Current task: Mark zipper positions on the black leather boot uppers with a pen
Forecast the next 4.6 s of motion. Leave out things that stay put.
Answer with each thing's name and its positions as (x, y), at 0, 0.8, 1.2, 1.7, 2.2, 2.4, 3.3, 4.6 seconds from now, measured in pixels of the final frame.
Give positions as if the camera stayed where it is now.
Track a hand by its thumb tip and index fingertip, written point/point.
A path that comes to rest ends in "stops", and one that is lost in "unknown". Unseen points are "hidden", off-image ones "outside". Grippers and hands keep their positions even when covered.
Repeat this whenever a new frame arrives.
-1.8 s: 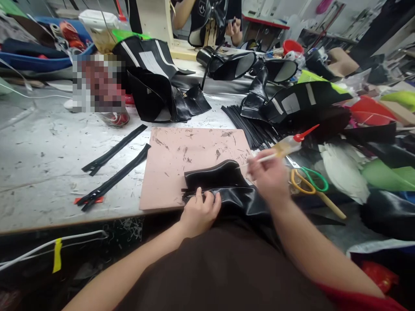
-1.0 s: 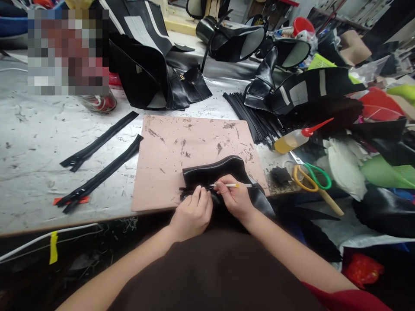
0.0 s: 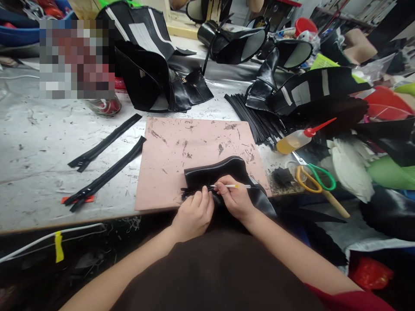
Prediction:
white marking pen: (233, 186) (232, 186) (231, 186) (235, 185) (236, 184) (236, 184) (237, 183) (240, 182)
right hand: (218, 184)/(216, 188) (217, 184)/(216, 189) (218, 185)/(216, 191) (221, 184)/(219, 190) (222, 181)/(220, 187) (222, 181)/(220, 187) (223, 182)/(221, 189) (229, 178)/(226, 185)

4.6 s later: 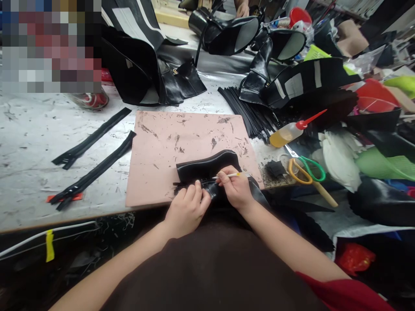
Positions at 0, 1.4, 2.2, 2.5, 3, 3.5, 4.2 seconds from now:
white marking pen: (231, 175) (235, 175) (264, 159) (260, 158) (253, 156) (253, 156) hidden
black leather boot upper: (213, 175) (213, 175) (215, 182) (216, 186) (214, 190) (215, 195) (225, 179)
left hand: (199, 200)/(203, 192) (199, 200)/(203, 192) (201, 205)/(204, 195) (179, 179)/(173, 176) (184, 186)/(185, 183) (191, 203)/(195, 199) (172, 175)/(172, 166)
right hand: (220, 172)/(218, 179) (226, 171)/(223, 179) (252, 157)/(247, 170) (245, 152)/(245, 152) (241, 181)/(231, 171) (246, 204)/(234, 194) (277, 173)/(252, 159)

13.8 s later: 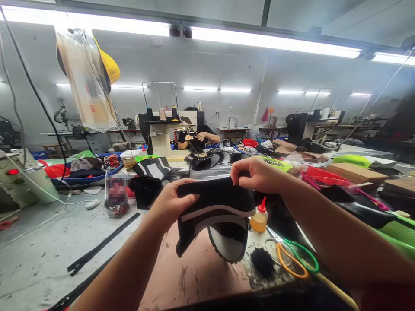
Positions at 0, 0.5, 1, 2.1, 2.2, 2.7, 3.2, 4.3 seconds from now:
black boot upper with grey toe lining: (215, 214) (216, 221) (216, 222) (224, 223) (225, 223) (227, 222) (229, 233) (223, 238)
left hand: (202, 195)/(201, 185) (201, 208)/(197, 195) (203, 210)/(198, 197) (196, 204)/(195, 201) (196, 204)/(196, 201) (202, 203)/(202, 201) (210, 221)/(211, 227) (213, 253)/(217, 249)
right hand: (241, 182)/(236, 186) (242, 190)/(237, 194) (242, 192)/(237, 195) (232, 201)/(232, 203) (232, 200)/(233, 202) (221, 198)/(231, 199) (227, 212)/(243, 225) (242, 253)/(246, 245)

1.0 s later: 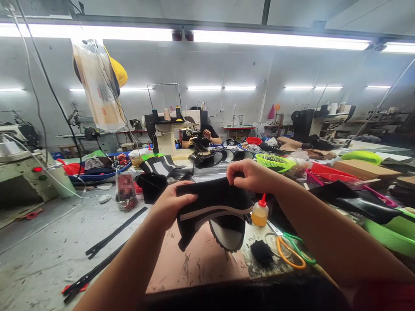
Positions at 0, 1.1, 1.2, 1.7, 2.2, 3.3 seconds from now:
black boot upper with grey toe lining: (215, 211) (223, 213) (223, 213) (225, 212) (226, 222) (222, 227)
left hand: (200, 197)/(197, 187) (196, 195)/(195, 192) (196, 194)/(196, 192) (201, 194)/(202, 192) (208, 209)/(208, 214) (211, 238)/(215, 235)
right hand: (237, 183)/(232, 185) (228, 191)/(228, 193) (228, 191)/(229, 192) (218, 189)/(227, 190) (222, 201)/(237, 212) (236, 237)/(241, 231)

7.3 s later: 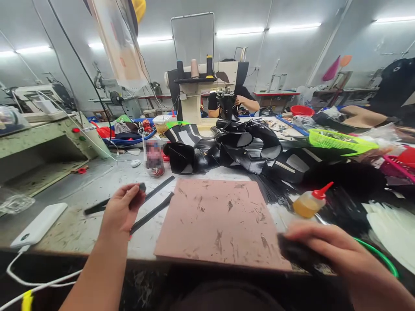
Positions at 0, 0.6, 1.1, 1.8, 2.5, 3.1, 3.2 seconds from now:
black zipper: (141, 187) (209, 193) (202, 207) (198, 220) (204, 229) (204, 193) (208, 184)
black zipper: (298, 252) (232, 222) stops
left hand: (141, 179)/(135, 180) (198, 196)/(200, 197) (201, 217)/(200, 214) (192, 251)/(181, 255) (197, 274)/(188, 271) (189, 186)/(184, 184) (186, 177)/(184, 177)
right hand: (291, 232)/(279, 234) (257, 227)/(253, 231) (205, 200)/(205, 206) (200, 202)/(213, 203) (209, 198)/(222, 199) (225, 196)/(224, 194) (230, 191)/(227, 189)

